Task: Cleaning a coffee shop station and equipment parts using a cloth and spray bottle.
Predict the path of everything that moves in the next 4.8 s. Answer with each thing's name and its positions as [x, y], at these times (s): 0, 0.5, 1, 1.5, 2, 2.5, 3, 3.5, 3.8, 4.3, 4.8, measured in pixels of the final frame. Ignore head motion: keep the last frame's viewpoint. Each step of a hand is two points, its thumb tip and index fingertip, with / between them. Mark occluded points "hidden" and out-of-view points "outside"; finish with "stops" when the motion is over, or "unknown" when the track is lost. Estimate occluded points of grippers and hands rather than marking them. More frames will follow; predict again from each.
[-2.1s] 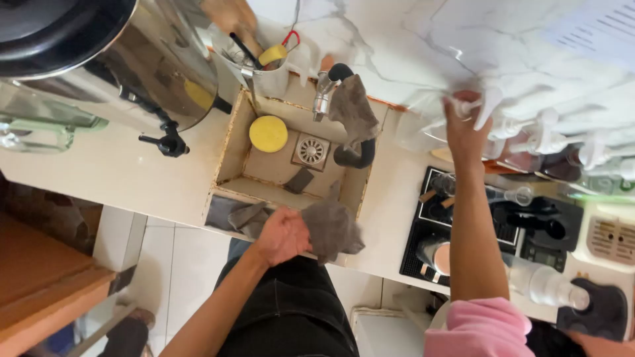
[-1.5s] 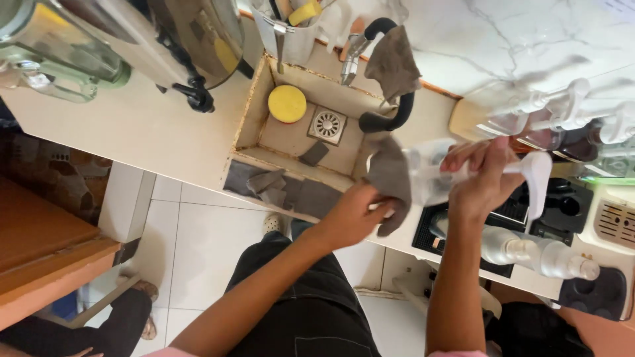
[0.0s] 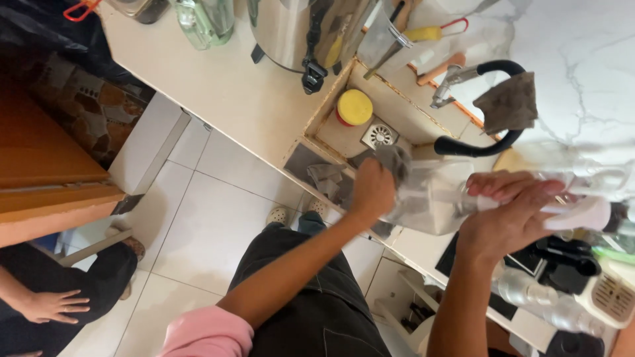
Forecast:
gray cleaning cloth: [391, 162] [367, 164] [339, 182] [221, 162] [183, 174] [202, 190] [353, 206] [403, 230] [459, 216] [540, 195] [423, 209]
clear pump bottle: [437, 196] [438, 178] [365, 231] [252, 184] [171, 103] [152, 60] stops
pump bottle with pale yellow syrup: [521, 162] [521, 162] [521, 162] [521, 162] [521, 162] [521, 162] [521, 162] [525, 171] [536, 163] [523, 229] [478, 240]
left hand: [391, 169]/[390, 167] [404, 181]/[405, 173] [338, 174]/[339, 159] [233, 178]/[239, 160] [174, 158]/[195, 144] [191, 182]/[207, 185] [337, 216]/[350, 205] [396, 220]/[400, 222] [457, 211]/[464, 212] [547, 211]/[551, 202] [459, 216]/[471, 208]
right hand: [557, 186]/[509, 202] [586, 223]/[517, 225] [485, 187]/[454, 229] [206, 170]/[231, 196] [116, 82]/[119, 86] [257, 202]/[258, 196] [384, 255]/[377, 250] [606, 156]/[603, 162] outside/[615, 165] outside/[624, 271] outside/[579, 261]

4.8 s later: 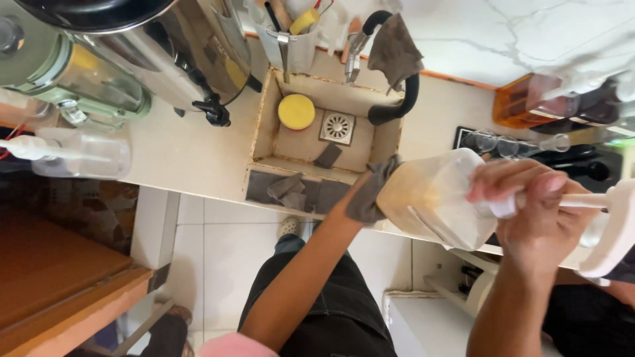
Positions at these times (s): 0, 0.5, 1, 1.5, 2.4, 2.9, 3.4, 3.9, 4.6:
gray cleaning cloth: [372, 188] [345, 188] [410, 188] [304, 168] [190, 214] [156, 284] [232, 240] [348, 195] [381, 208]
pump bottle with pale yellow syrup: [437, 198] [414, 192] [420, 236] [340, 210] [241, 227] [158, 178] [154, 162] stops
left hand: [407, 182]/[419, 168] [393, 205]/[401, 209] [407, 187]/[429, 184] [357, 223]/[364, 200] [216, 205]/[213, 209] [175, 271]/[173, 266] [225, 237]/[249, 220] [359, 175]/[374, 173] [364, 208]/[375, 198]
right hand: [545, 170]/[500, 195] [547, 239]/[484, 259] [555, 246]/[498, 281] [465, 180]/[427, 210] [254, 222]/[254, 245] [82, 193]/[101, 196] [286, 272]/[288, 261] [480, 180]/[472, 179] [576, 50]/[589, 48]

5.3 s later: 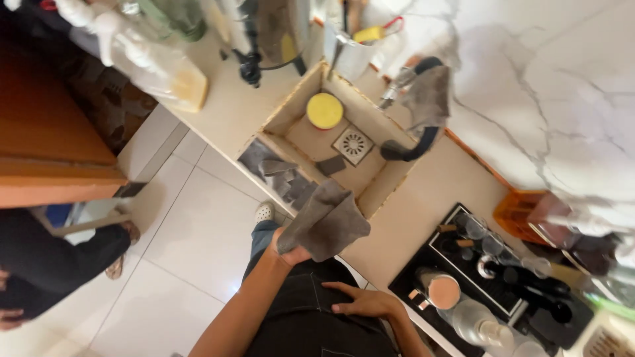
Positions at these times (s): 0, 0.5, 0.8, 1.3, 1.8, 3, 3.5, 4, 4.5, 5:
gray cleaning cloth: [325, 221] [244, 206] [252, 199] [279, 182] [239, 162] [364, 247] [370, 232] [386, 261] [328, 205] [316, 204]
pump bottle with amber syrup: [529, 217] [529, 217] [529, 217] [529, 217] [529, 217] [537, 213] [529, 210] [538, 206] [364, 215] [342, 213]
left hand: [315, 213]/[335, 207] [224, 205]/[245, 184] [225, 202]/[245, 188] [256, 187]/[278, 175] [214, 149]/[241, 147] [362, 219]/[380, 238] [362, 207]/[381, 221] [387, 240]/[405, 257] [336, 226]/[339, 208] [317, 222]/[324, 215]
right hand: [333, 308]/[325, 284] outside outside [213, 329]/[208, 300] [279, 241]/[304, 212] [578, 221]/[608, 231] [625, 211]/[607, 215] outside/[616, 225] [407, 203]/[381, 215] [348, 194]/[337, 209]

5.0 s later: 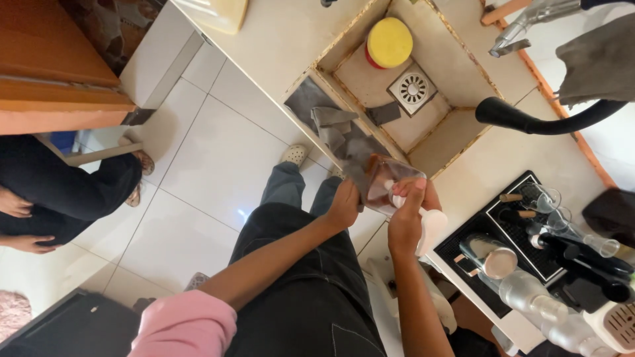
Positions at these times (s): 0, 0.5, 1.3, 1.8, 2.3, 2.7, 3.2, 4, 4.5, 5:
gray cleaning cloth: [357, 171] [398, 152] [395, 184] [425, 189] [388, 177] [347, 134] [438, 106] [454, 118] [463, 105] [471, 89]
chrome faucet lever: [510, 49] [510, 49] [510, 49] [510, 49] [510, 49] [500, 32] [487, 33] stops
left hand: [357, 191]/[365, 183] [391, 161]/[396, 155] [390, 207]/[403, 182] [425, 198]/[423, 205] [387, 203]/[401, 174] [327, 144]/[330, 152] [434, 97]/[438, 103] [443, 117]/[463, 105] [459, 121]/[473, 104] [454, 111]/[471, 83]
right hand: [422, 181]/[403, 197] [429, 181]/[412, 189] [411, 186]/[417, 160] [427, 208]/[429, 164] [444, 142]/[452, 120] [464, 55]/[527, 30] [476, 77]/[444, 82] [491, 111]/[487, 107] [477, 105]/[475, 102] [498, 70]/[481, 74]

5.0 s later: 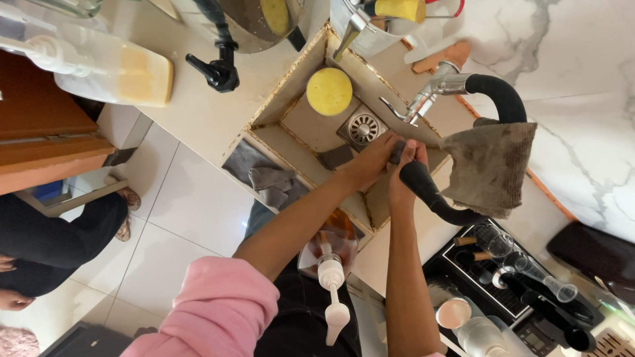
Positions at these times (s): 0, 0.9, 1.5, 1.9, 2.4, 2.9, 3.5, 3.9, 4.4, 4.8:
gray cleaning cloth: [398, 152] [393, 174] [389, 188] [384, 192] [385, 193] [384, 176] [386, 174] [375, 182] [384, 195] [373, 200]
chrome faucet lever: [393, 109] [393, 109] [393, 109] [393, 109] [393, 109] [393, 109] [393, 109] [393, 109] [392, 114] [393, 126]
left hand: [390, 168]/[403, 141] [412, 197]/[429, 169] [393, 187]/[400, 191] [374, 181]/[390, 177] [383, 170]/[382, 169] [378, 177]/[390, 161] [348, 162]/[348, 160] [366, 178]/[368, 180] [407, 135]/[418, 128] [416, 151]/[426, 123]
right hand: [413, 142]/[402, 141] [421, 178]/[417, 174] [407, 179]/[402, 175] [398, 207]/[399, 194] [400, 215]/[396, 204] [403, 152]/[379, 153] [385, 158]/[378, 158] [397, 159]/[385, 172] [399, 183]/[383, 188] [364, 198]/[363, 189]

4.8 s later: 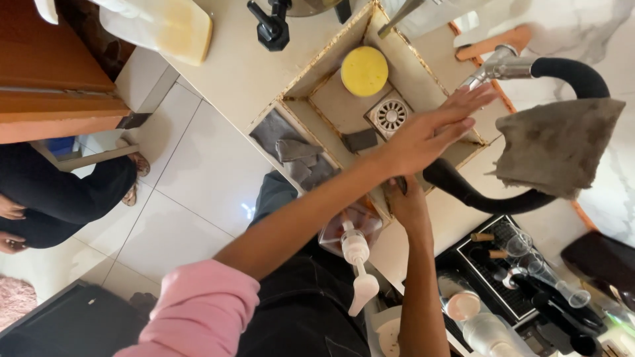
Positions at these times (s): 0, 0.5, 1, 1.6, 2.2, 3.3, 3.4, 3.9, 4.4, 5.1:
gray cleaning cloth: [401, 183] [394, 174] [364, 211] [324, 242] [338, 201] [294, 196] [295, 222] [269, 221] [347, 236] [283, 186]
pump bottle with amber syrup: [350, 226] [350, 226] [350, 226] [350, 226] [352, 228] [352, 236] [362, 238] [327, 244] [350, 247] [285, 181]
chrome faucet lever: [464, 89] [458, 129] stops
left hand: [472, 126]/[489, 97] [391, 173]/[406, 151] [339, 209]/[340, 203] [316, 253]/[324, 239] [327, 197]/[345, 187] [298, 204]/[327, 198] [289, 240]/[308, 218] [270, 240]/[286, 216] [349, 243]/[354, 231] [270, 172]/[294, 160]
right hand: [393, 179]/[392, 171] [388, 176]/[391, 163] [401, 193]/[397, 203] [364, 276]/[372, 250] [347, 246]/[339, 256] [423, 303]/[402, 325] [409, 301]/[388, 319] [320, 353]/outside [362, 296]/[364, 316] [260, 231]/[268, 240]

